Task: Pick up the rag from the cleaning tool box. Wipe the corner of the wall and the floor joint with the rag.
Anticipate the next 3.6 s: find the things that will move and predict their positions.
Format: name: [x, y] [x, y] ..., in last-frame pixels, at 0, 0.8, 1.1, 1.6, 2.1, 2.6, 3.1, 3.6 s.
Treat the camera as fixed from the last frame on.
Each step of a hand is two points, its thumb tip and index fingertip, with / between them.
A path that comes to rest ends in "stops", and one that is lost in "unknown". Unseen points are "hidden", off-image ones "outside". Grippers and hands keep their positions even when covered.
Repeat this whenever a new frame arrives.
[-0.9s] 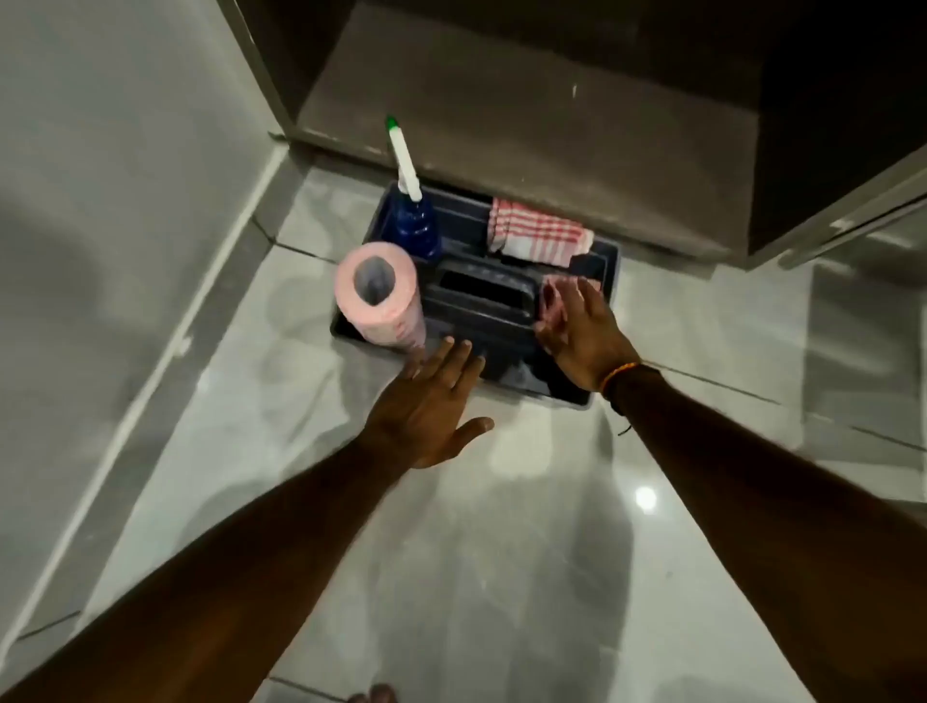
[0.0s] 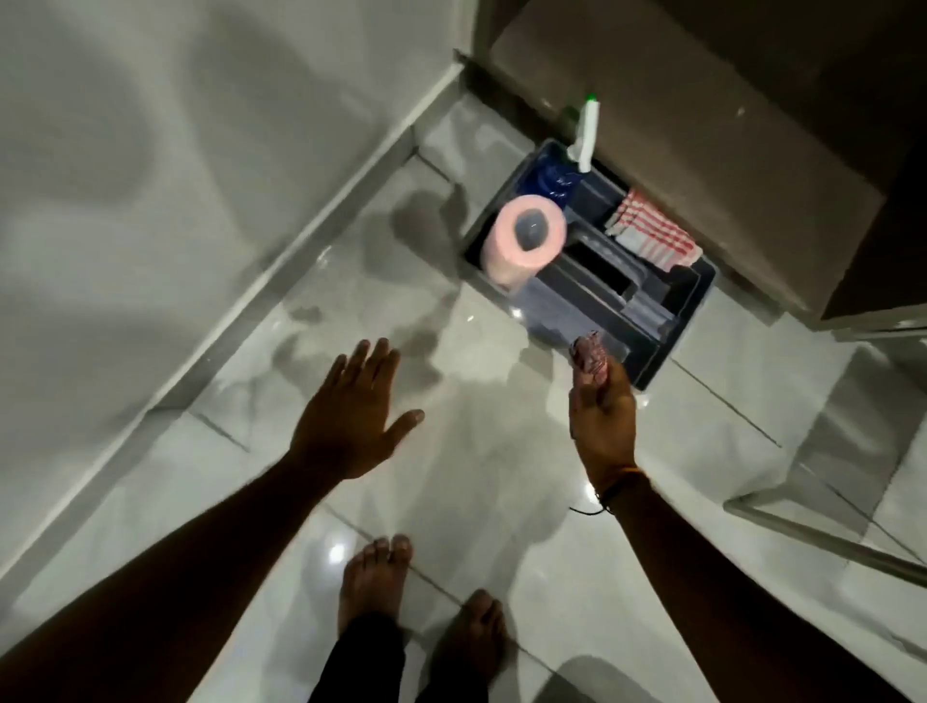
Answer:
small red checkered rag: [589, 358] [366, 302] [401, 190] [388, 206] [310, 286] [231, 366] [229, 369] [242, 353]
left hand: [420, 408]/[389, 351] [303, 485]/[268, 450] [293, 482]/[264, 444] [295, 477]/[267, 435] [287, 475]/[263, 430] [282, 493]/[259, 447] stops
right hand: [581, 373]/[586, 346] [369, 339]/[356, 306] [373, 213]/[391, 189] [370, 238]/[379, 207] [290, 336]/[290, 300] [249, 408]/[221, 390] [246, 413]/[211, 390] [262, 393]/[223, 368]

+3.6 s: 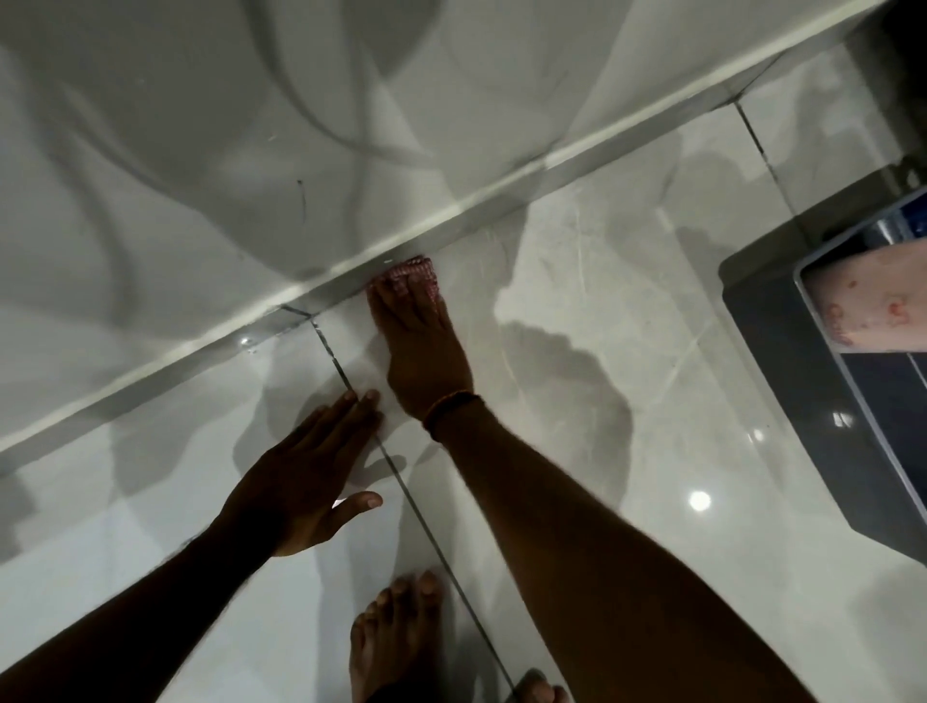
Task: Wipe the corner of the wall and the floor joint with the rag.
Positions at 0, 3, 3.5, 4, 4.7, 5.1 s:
small red checkered rag: [408, 281] hidden hidden [413, 282] [542, 216] [728, 129]

